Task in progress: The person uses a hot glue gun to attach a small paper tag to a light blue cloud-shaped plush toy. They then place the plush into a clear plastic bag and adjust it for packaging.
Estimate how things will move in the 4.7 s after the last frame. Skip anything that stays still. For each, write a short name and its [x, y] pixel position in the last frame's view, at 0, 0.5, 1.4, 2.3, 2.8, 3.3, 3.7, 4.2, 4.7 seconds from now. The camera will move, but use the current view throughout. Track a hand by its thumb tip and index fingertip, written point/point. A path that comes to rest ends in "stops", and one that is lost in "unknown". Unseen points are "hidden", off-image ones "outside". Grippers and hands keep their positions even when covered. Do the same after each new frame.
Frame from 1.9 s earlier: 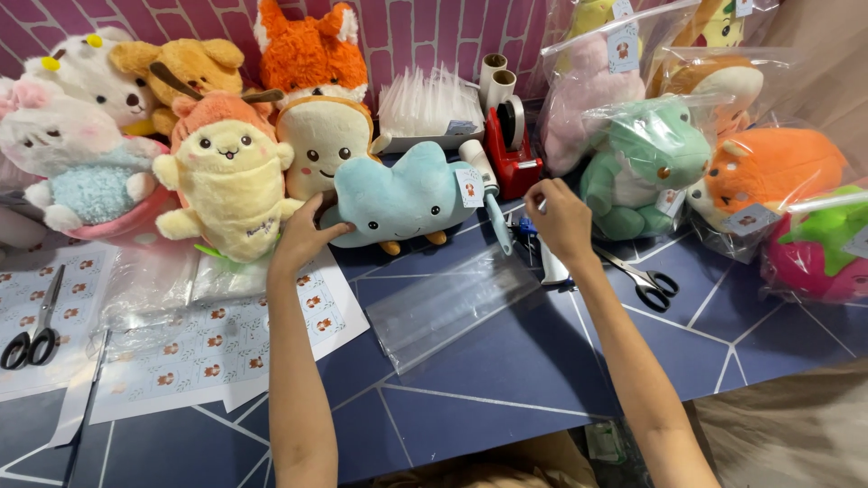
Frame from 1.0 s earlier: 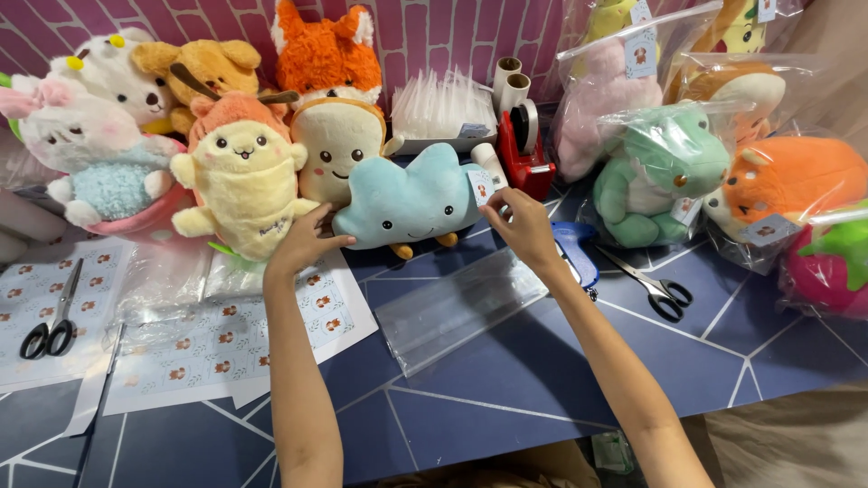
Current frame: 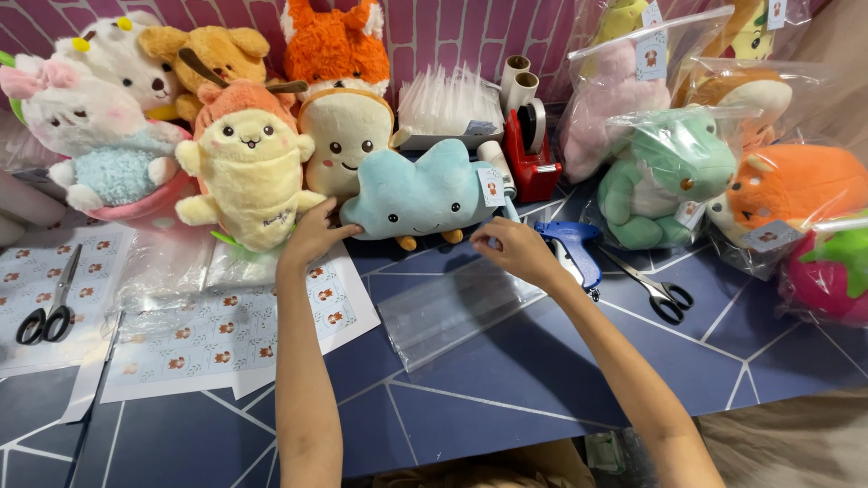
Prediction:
clear plastic bag: [461, 309] [459, 310] [460, 270] [460, 260] [481, 228] [418, 271] [396, 282] [391, 293] [382, 301]
left hand: [372, 227]/[341, 194] [348, 231]/[324, 197] [394, 193]/[393, 202] [417, 186]/[416, 185] [405, 244]/[409, 212] [284, 235]/[267, 212] [262, 257]/[253, 241] [247, 256]/[250, 260] [331, 203]/[320, 178]
right hand: [477, 248]/[474, 241] [488, 271]/[493, 267] [475, 226]/[476, 161] [467, 218]/[471, 213] [530, 169]/[522, 165] [557, 183]/[549, 177] [525, 212]/[522, 214] [512, 223]/[511, 233] [486, 224]/[488, 229]

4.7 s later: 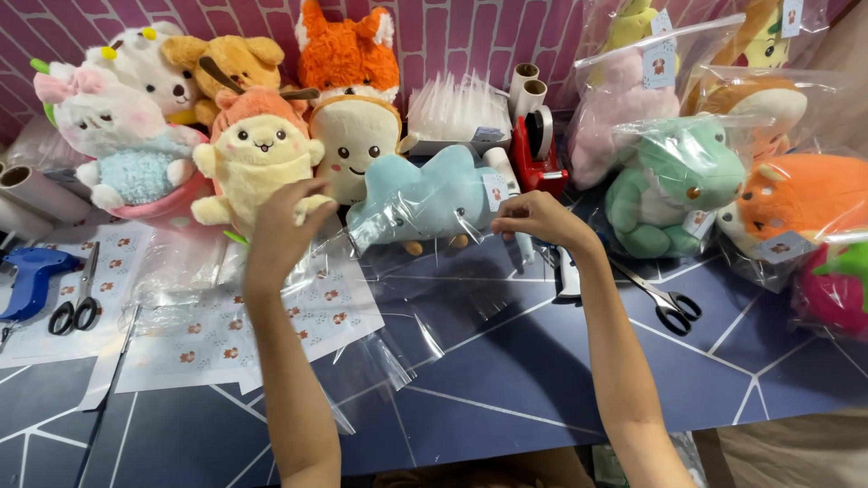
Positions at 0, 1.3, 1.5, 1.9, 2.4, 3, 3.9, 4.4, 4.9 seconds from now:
light blue cloud plush toy: [423, 199] [423, 199] [423, 199] [423, 199] [422, 202] [415, 218] [558, 139] [547, 169] [525, 181]
clear plastic bag: [387, 301] [367, 294] [346, 293] [337, 292] [325, 291] [320, 291] [340, 299] [363, 299] [370, 302]
left hand: [339, 204]/[329, 180] [367, 191]/[372, 193] [343, 187]/[348, 190] [313, 191]/[320, 191] [293, 192]/[303, 191] [285, 194]/[295, 192] [376, 212]/[382, 210] [386, 223]/[391, 220] [405, 232]/[402, 209]
right hand: [490, 228]/[492, 232] [500, 180]/[488, 177] [537, 170]/[526, 164] [505, 186]/[517, 177] [491, 200]/[510, 173] [475, 230]/[487, 203] [640, 154]/[659, 134] [638, 167]/[652, 163] [607, 168]/[617, 163]

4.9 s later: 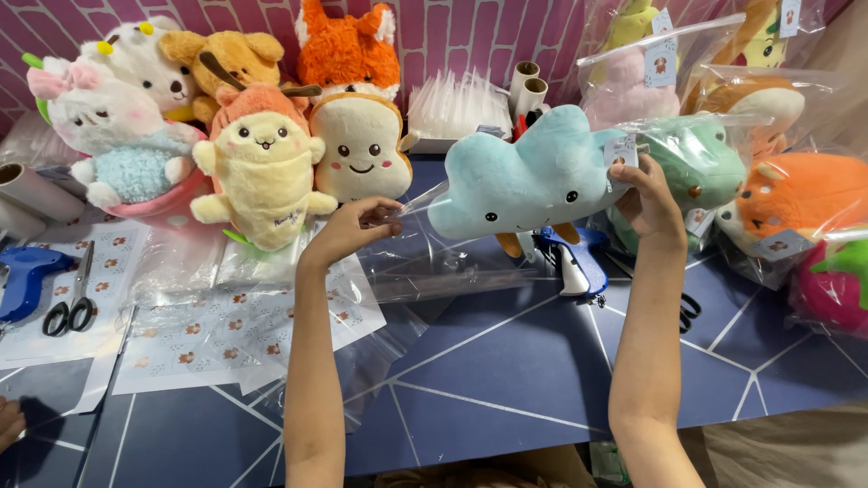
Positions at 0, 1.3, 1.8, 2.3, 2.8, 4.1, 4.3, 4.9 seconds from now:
light blue cloud plush toy: [529, 179] [499, 202] [476, 226] [456, 203] [451, 150] [443, 182] [442, 186] [455, 200]
clear plastic bag: [372, 301] [375, 302] [386, 305] [393, 300] [427, 296] [440, 279] stops
left hand: [406, 230]/[403, 207] [433, 220]/[419, 185] [447, 258]/[436, 194] [421, 228]/[397, 174] [429, 198]/[391, 154] [430, 190]/[397, 150] stops
right hand: [608, 166]/[618, 161] [564, 178]/[566, 165] [524, 190]/[529, 173] [552, 154]/[527, 132] [481, 183]/[485, 152] [508, 168]/[511, 137] [509, 165]/[508, 143] [515, 162]/[512, 167]

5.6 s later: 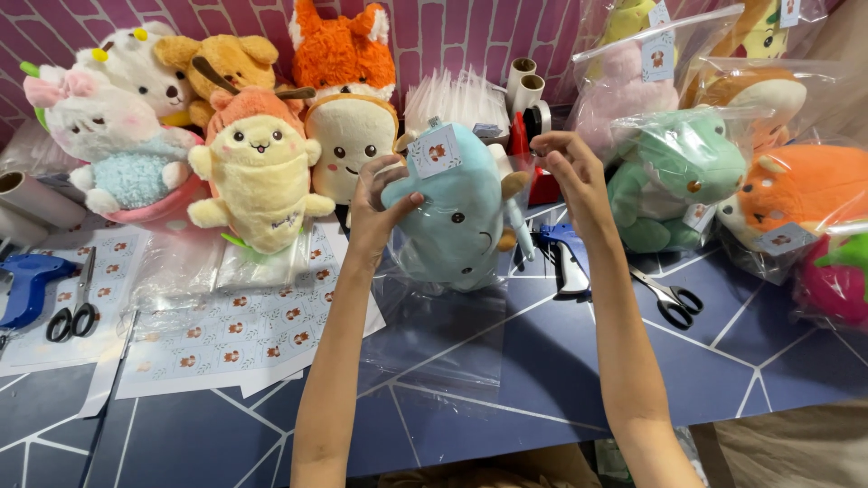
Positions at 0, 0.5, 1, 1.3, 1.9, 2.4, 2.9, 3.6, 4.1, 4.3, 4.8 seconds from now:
light blue cloud plush toy: [449, 207] [454, 216] [453, 217] [458, 217] [455, 207] [451, 198] [454, 207] [471, 188] [456, 221] [454, 217] [447, 217]
clear plastic bag: [445, 278] [451, 286] [450, 289] [452, 290] [450, 275] [451, 250] [455, 239] [458, 230] [456, 227] [451, 212] [449, 200]
left hand: [425, 192]/[394, 156] [422, 197]/[402, 164] [420, 198]/[399, 164] [424, 207]/[400, 159] [429, 199]/[409, 152] [388, 153]/[389, 144] [381, 172]/[384, 161] [400, 212]/[420, 224] [426, 210]/[419, 189] [417, 192]/[408, 161] [423, 180]/[407, 160]
right hand: [547, 150]/[536, 137] [533, 174]/[546, 173] [555, 152]/[549, 140] [511, 212]/[507, 183] [505, 176]/[498, 170] [556, 134]/[497, 128] [485, 249]/[489, 209] [502, 233]/[504, 200] [502, 237]/[496, 181] [500, 207]/[495, 171] [490, 188]/[494, 174]

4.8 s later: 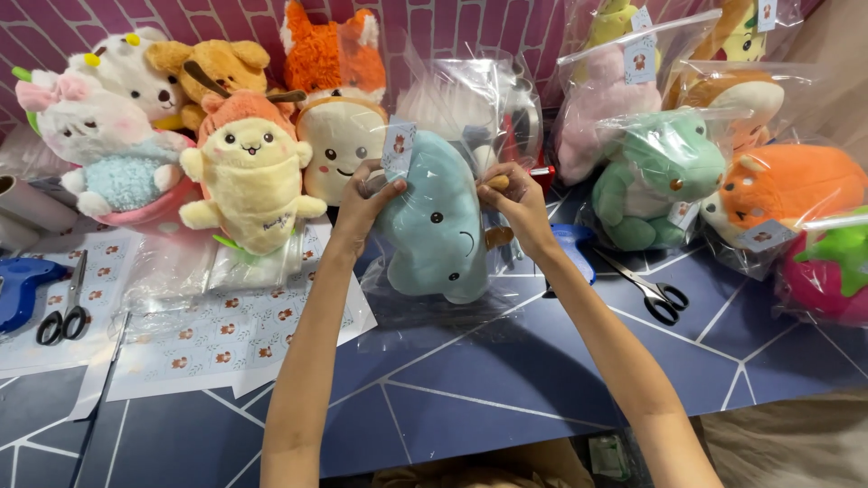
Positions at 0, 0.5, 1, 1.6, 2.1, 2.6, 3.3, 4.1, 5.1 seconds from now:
light blue cloud plush toy: [435, 217] [432, 224] [434, 238] [435, 236] [436, 236] [441, 235] [439, 250] [439, 252] [433, 246]
clear plastic bag: [437, 201] [439, 190] [450, 186] [441, 187] [436, 191] [443, 192] [441, 219] [438, 221] [432, 210]
left hand: [411, 181]/[396, 162] [395, 159]/[390, 149] [401, 158]/[394, 151] [392, 151]/[383, 146] [404, 194]/[390, 155] [400, 196]/[393, 160] [418, 182]/[416, 169] [400, 172]/[403, 159] [328, 142]/[375, 140]
right hand: [477, 189]/[481, 175] [545, 183]/[502, 147] [476, 227]/[468, 208] [498, 203]/[474, 168] [481, 186]/[474, 166] [495, 179]/[482, 166] [475, 178]/[462, 170] [483, 181]/[468, 165] [527, 128]/[503, 142]

